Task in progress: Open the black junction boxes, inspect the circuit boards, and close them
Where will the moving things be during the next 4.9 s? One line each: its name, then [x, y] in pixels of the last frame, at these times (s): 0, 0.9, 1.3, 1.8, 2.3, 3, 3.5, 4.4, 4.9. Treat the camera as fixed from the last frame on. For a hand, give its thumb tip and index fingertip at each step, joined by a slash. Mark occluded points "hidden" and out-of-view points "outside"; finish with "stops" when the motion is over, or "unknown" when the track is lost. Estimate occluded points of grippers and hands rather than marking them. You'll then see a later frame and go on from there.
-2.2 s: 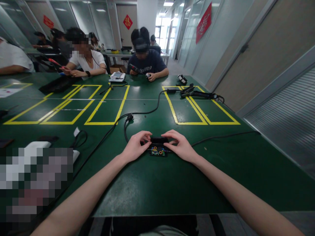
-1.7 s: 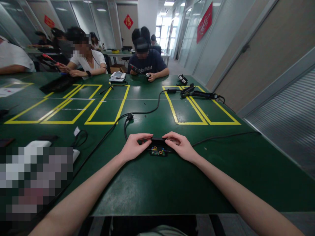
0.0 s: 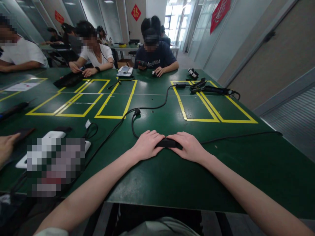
black junction box lid: [167, 142] [168, 143] [168, 143] [169, 143] [168, 140] [231, 114] [229, 116] [225, 119] [225, 120]
black junction box base: [167, 146] [168, 147] [169, 147] [169, 147] [169, 145] [231, 118] [230, 119] [229, 122] [229, 125]
circuit board with black cable: hidden hidden hidden hidden hidden hidden hidden [233, 119] [241, 118]
left hand: [163, 147]/[165, 140] [166, 147]/[169, 138] [168, 150]/[170, 135] [168, 146]/[165, 140] [168, 145]/[167, 136] [166, 148]/[169, 147] [165, 148]/[169, 148] [166, 148]/[168, 150] [166, 148]/[168, 151]
right hand: [168, 147]/[165, 141] [169, 146]/[165, 141] [170, 146]/[168, 142] [169, 150]/[166, 142] [173, 146]/[166, 136] [226, 116]/[232, 114] unknown

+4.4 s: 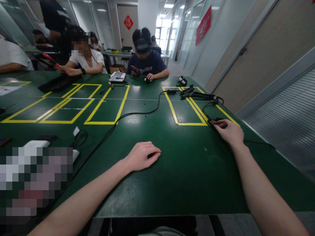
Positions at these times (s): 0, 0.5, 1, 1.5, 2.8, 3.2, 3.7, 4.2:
black junction box lid: [213, 123] [213, 124] [191, 126] hidden [155, 143] [156, 144] [155, 140] [155, 140]
black junction box base: [217, 126] [217, 128] [195, 130] [157, 172] [156, 162] stops
circuit board with black cable: [220, 123] [226, 122] [200, 125] [160, 159] [159, 153] [160, 152] [156, 149] [156, 150]
left hand: [159, 154]/[162, 155] [159, 154]/[161, 156] [159, 152]/[162, 151] [160, 170]/[157, 155] [159, 159]/[154, 152] [155, 151]/[152, 149] [152, 144]/[151, 142] [154, 158]/[154, 144]
right hand: [213, 125]/[216, 125] [218, 123]/[224, 120] [195, 128]/[197, 125] [162, 164]/[155, 158] [161, 159]/[156, 151] [162, 156]/[159, 153] [165, 145]/[168, 147] [165, 145]/[169, 150]

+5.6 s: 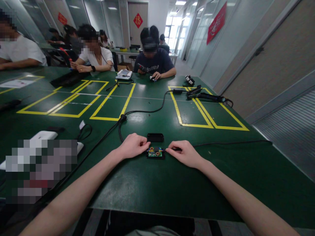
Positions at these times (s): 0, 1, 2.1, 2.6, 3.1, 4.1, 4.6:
black junction box lid: [156, 138] [156, 138] [156, 138] [156, 138] [153, 143] [154, 150] hidden
left hand: [149, 143]/[139, 150] [149, 142]/[141, 150] [152, 142]/[144, 150] [150, 141]/[146, 146] [151, 141]/[151, 139] [157, 142]/[157, 146] [169, 139]/[165, 145]
right hand: [165, 150]/[169, 154] [164, 149]/[166, 156] [164, 150]/[168, 158] [165, 149]/[166, 151] [165, 146]/[160, 130] [162, 154]/[160, 154] [135, 146]/[141, 150]

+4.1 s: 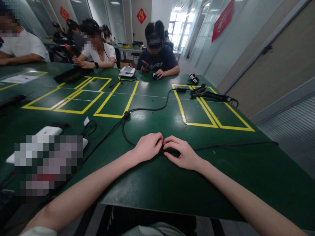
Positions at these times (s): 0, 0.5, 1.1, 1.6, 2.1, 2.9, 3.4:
left hand: [161, 140]/[161, 144] [173, 138]/[168, 143] [168, 139]/[164, 145] [171, 142]/[166, 147] [163, 136]/[165, 144] [160, 143]/[156, 148] [158, 151]/[153, 145]
right hand: [166, 152]/[164, 152] [139, 143]/[146, 147] [92, 162]/[95, 160] [83, 163]/[69, 152] [132, 146]/[126, 140] [159, 157]/[161, 149] [167, 147]/[164, 141]

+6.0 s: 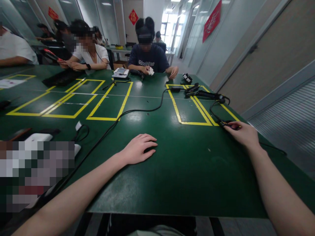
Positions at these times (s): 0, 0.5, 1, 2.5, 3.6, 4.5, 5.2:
black junction box lid: [229, 125] [214, 125] [201, 126] [156, 139] [154, 136] stops
black junction box base: [230, 128] [216, 130] [204, 131] [155, 157] stops
circuit board with black cable: [230, 124] [219, 125] [209, 126] [155, 149] [154, 147] [154, 145] [155, 141]
left hand: [155, 151]/[159, 148] [154, 150]/[158, 147] [155, 150]/[159, 146] [155, 154]/[153, 145] [146, 148]/[142, 148] [143, 146]/[140, 146] [145, 139]/[142, 145]

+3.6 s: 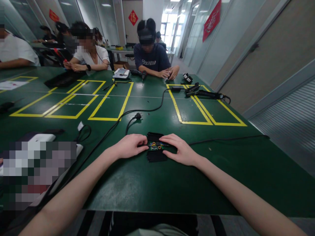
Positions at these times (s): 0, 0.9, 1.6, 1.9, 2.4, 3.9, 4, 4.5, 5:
left hand: [147, 148]/[143, 148] [144, 145]/[142, 146] [146, 139]/[143, 145] [148, 145]/[141, 149] [148, 151]/[141, 150] [149, 146]/[144, 149] [150, 146]/[144, 149] [147, 136]/[148, 132] [149, 137]/[149, 134]
right hand: [164, 151]/[158, 141] [170, 147]/[168, 143] [170, 140]/[169, 143] [171, 143]/[171, 148] [170, 147]/[170, 149] [164, 144]/[165, 151] [164, 144]/[164, 151] [165, 138]/[163, 134] [164, 138]/[163, 135]

